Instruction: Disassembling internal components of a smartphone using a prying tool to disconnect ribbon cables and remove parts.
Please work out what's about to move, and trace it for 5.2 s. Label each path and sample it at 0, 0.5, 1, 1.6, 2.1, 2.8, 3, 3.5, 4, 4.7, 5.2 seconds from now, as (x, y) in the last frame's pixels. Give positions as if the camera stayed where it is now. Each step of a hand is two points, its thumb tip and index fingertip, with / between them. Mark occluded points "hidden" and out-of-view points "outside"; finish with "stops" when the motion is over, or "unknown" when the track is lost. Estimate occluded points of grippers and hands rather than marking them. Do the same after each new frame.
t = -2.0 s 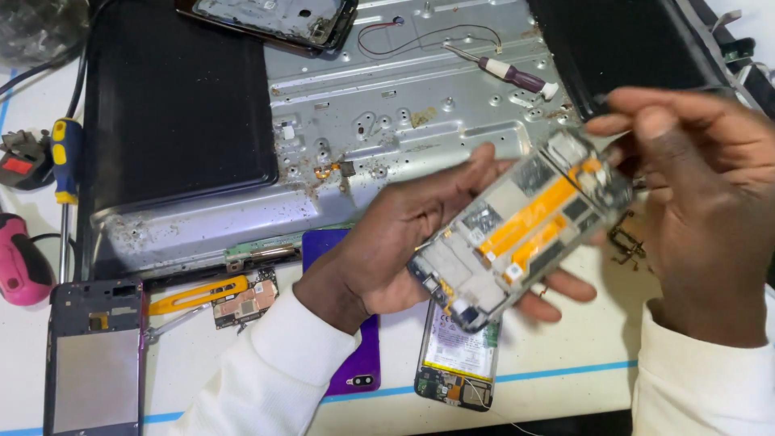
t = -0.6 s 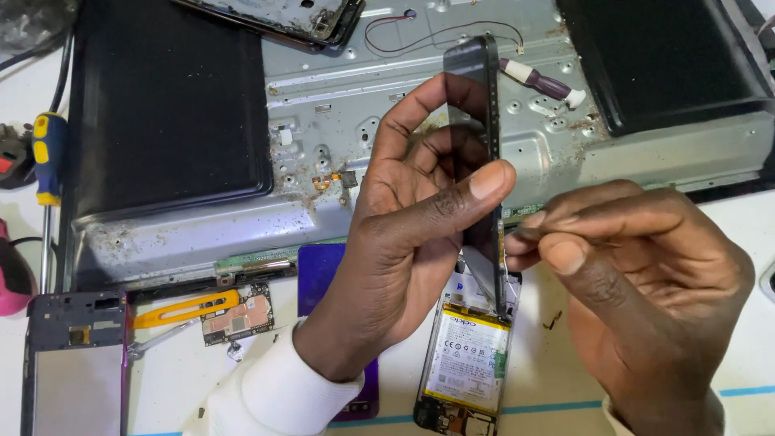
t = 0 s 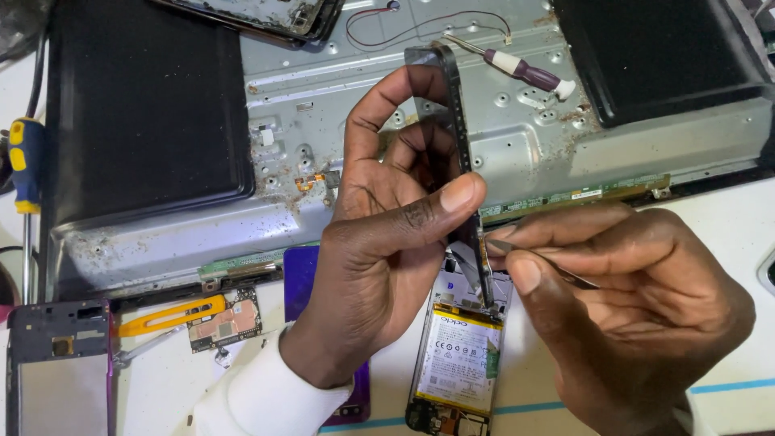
phone screen assembly with orange ribbon cables: (458, 172) (454, 169) (443, 160) (456, 172) (458, 172) (480, 190) (483, 192) (483, 194) (507, 216) (464, 181) (462, 180)
thin metal scalpel blade: (539, 262) (541, 266) (536, 270) (526, 252) (553, 262) (563, 261) (560, 253) (555, 253) (560, 243) (523, 207) (518, 189)
left hand: (468, 197)/(414, 75) (473, 201)/(407, 73) (478, 202)/(387, 67) (475, 208)/(419, 67) (483, 207)/(428, 71) (503, 219)/(459, 91) (507, 214)/(462, 94) (511, 218)/(460, 93) (533, 245)/(492, 121) (501, 196)/(453, 79) (491, 166)/(475, 91)
right hand: (521, 253)/(560, 267) (521, 256)/(553, 273) (514, 250)/(541, 265) (519, 266)/(551, 262) (528, 264)/(572, 262) (541, 272)/(589, 252) (524, 261)/(585, 243) (516, 251)/(567, 239) (543, 268)/(555, 243) (510, 232)/(531, 203) (506, 212)/(523, 188)

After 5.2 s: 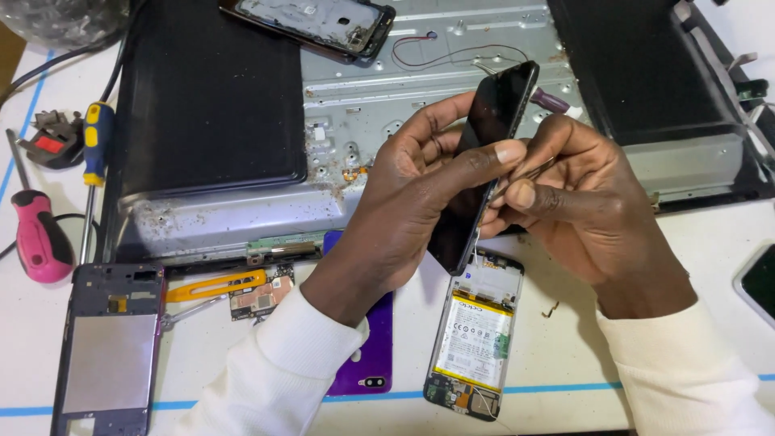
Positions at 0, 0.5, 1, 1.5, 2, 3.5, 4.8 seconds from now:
thin metal scalpel blade: (526, 177) (527, 188) (515, 183) (520, 183) (512, 190) (513, 203) (494, 200)
left hand: (509, 151)/(494, 100) (518, 169)/(483, 99) (510, 163)/(487, 106) (502, 152)/(490, 106) (508, 158)/(510, 130) (513, 168)/(496, 110) (483, 139)/(487, 117)
right hand: (515, 195)/(529, 177) (516, 206)/(532, 189) (507, 199)/(523, 190) (508, 197)/(530, 185) (504, 205)/(520, 192) (500, 216)/(520, 203) (477, 192)/(489, 177)

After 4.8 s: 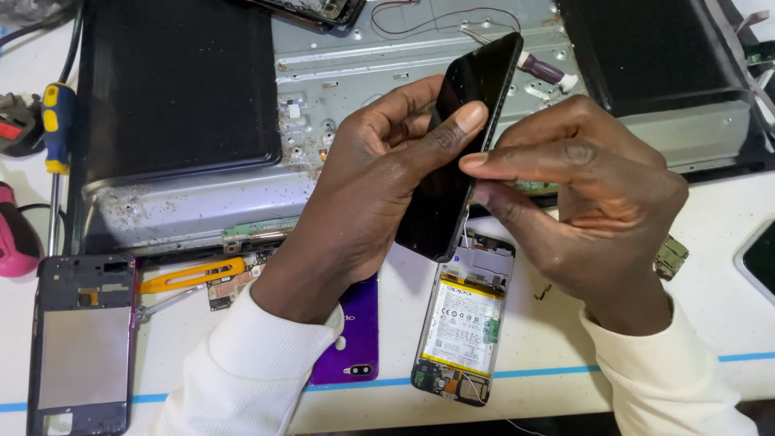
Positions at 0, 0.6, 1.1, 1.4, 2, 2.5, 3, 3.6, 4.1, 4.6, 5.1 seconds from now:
phone screen assembly with orange ribbon cables: (460, 148) (460, 161) (466, 149) (441, 130) (445, 132) (460, 144) (397, 104) (382, 97) (377, 101) (388, 108) (399, 114)
thin metal scalpel blade: (487, 180) (483, 187) (480, 193) (449, 229) hidden hidden (626, 142) (446, 194) (441, 194) (438, 191) (437, 197)
left hand: (473, 113)/(479, 88) (482, 125)/(492, 115) (471, 116)/(488, 121) (426, 98)/(459, 108) (419, 92)/(500, 101) (449, 115)/(445, 101) (400, 78)/(420, 36) (383, 66)/(401, 6) (388, 70)/(409, 9) (405, 78)/(439, 26) (420, 87)/(452, 36)
right hand: (469, 173)/(481, 155) (466, 209)/(481, 201) (481, 192)/(499, 185) (424, 242)/(440, 201) (405, 244)/(422, 212) (490, 160)/(524, 111) (642, 159)/(627, 105) (465, 202)/(492, 202) (460, 202)/(488, 206) (458, 190)/(484, 191) (454, 194)/(483, 177)

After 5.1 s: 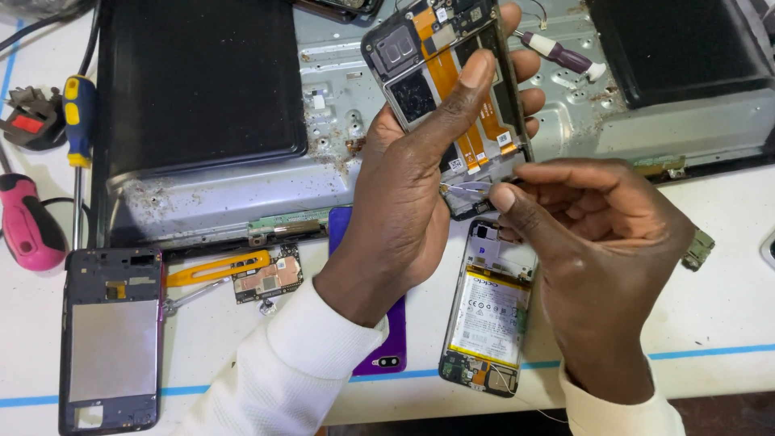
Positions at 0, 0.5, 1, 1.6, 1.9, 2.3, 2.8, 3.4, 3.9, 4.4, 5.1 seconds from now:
phone screen assembly with orange ribbon cables: (451, 102) (448, 103) (448, 110) (464, 113) (456, 113) (456, 114) (454, 115) (455, 121) (455, 119) (459, 121) (466, 125)
thin metal scalpel blade: (477, 189) (486, 184) (475, 186) (480, 197) (474, 196) (471, 194) (469, 197) (509, 189) (486, 191) (478, 189) (484, 193)
left hand: (482, 73)/(507, 21) (473, 67)/(495, 18) (466, 70)/(485, 23) (499, 89)/(519, 45) (487, 86)/(508, 46) (486, 87)/(506, 46) (479, 83)/(498, 46) (472, 82)/(491, 45) (477, 84)/(498, 47) (473, 84)/(500, 56) (482, 89)/(504, 62)
right hand: (495, 186)/(525, 168) (499, 193)/(520, 176) (501, 191)/(501, 176) (494, 198)/(496, 186) (493, 195)/(492, 193) (494, 200)/(490, 198) (513, 194)/(489, 195) (516, 207)/(530, 178) (499, 190)/(502, 179) (492, 183)/(493, 179) (495, 194)/(494, 200)

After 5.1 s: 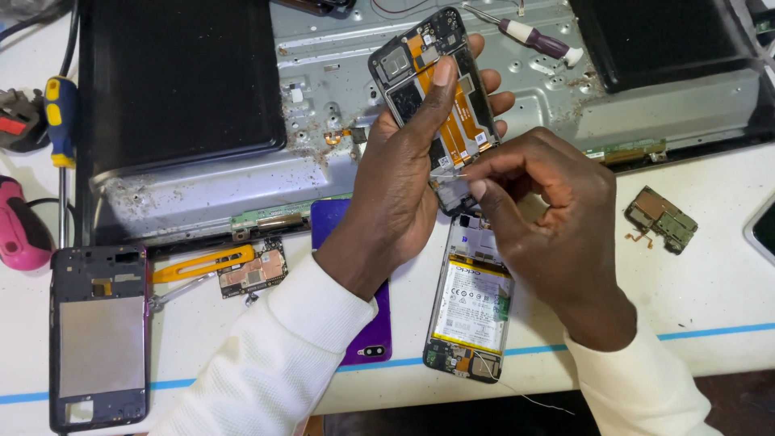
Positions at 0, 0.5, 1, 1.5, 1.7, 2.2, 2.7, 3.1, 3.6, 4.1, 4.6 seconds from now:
phone screen assembly with orange ribbon cables: (438, 109) (434, 109) (434, 108) (432, 109) (432, 108) (430, 106) (461, 120) (453, 116) (441, 113) stops
thin metal scalpel blade: (460, 177) (470, 182) (470, 181) (467, 179) (466, 178) (463, 178) (524, 179) (492, 219) (454, 202) (450, 191) (451, 193)
left hand: (449, 71)/(475, 44) (447, 71)/(472, 43) (448, 73)/(472, 44) (447, 76)/(469, 45) (446, 76)/(467, 45) (441, 67)/(469, 37) (460, 68)/(491, 85) (459, 82)/(483, 76) (439, 81)/(465, 79) (440, 78)/(461, 96) (441, 80)/(464, 86)
right hand: (470, 177)/(470, 183) (459, 184)/(467, 183) (456, 178)/(459, 178) (453, 178)/(455, 177) (453, 177)/(455, 175) (452, 177)/(456, 169) (557, 206)/(556, 182) (508, 219)/(516, 203) (469, 197)/(486, 202) (470, 189)/(479, 197) (471, 189)/(480, 200)

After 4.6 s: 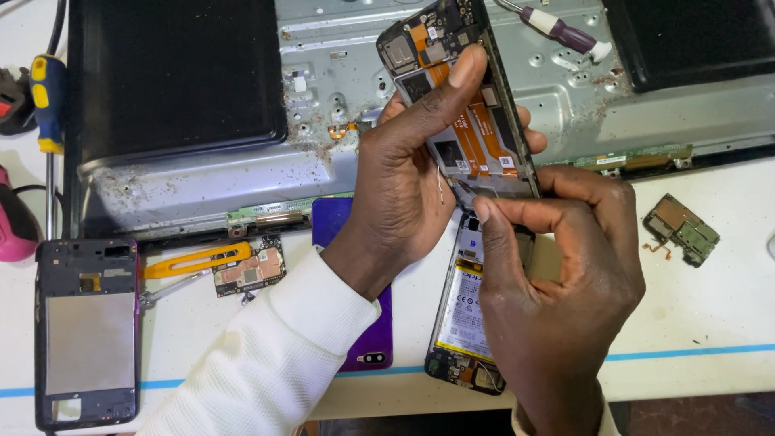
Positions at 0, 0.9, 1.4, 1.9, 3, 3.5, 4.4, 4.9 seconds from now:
phone screen assembly with orange ribbon cables: (459, 107) (464, 109) (468, 111) (467, 107) (487, 98) (481, 102) (321, 104) (346, 119)
thin metal scalpel blade: (469, 196) (473, 191) (472, 186) (484, 194) (490, 182) (537, 206) (614, 245) (614, 245)
left hand: (468, 72)/(491, 80) (483, 90)/(509, 64) (498, 92)/(514, 75) (498, 73)/(507, 57) (468, 66)/(522, 49) (467, 65)/(516, 49) (334, 55)/(285, 1) (471, 336)/(447, 286)
right hand: (491, 193)/(500, 206) (487, 192)/(502, 204) (488, 186)/(506, 208) (490, 194)/(504, 202) (492, 199)/(504, 182) (500, 208)/(502, 205) (632, 309)/(630, 305) (614, 330)/(598, 322)

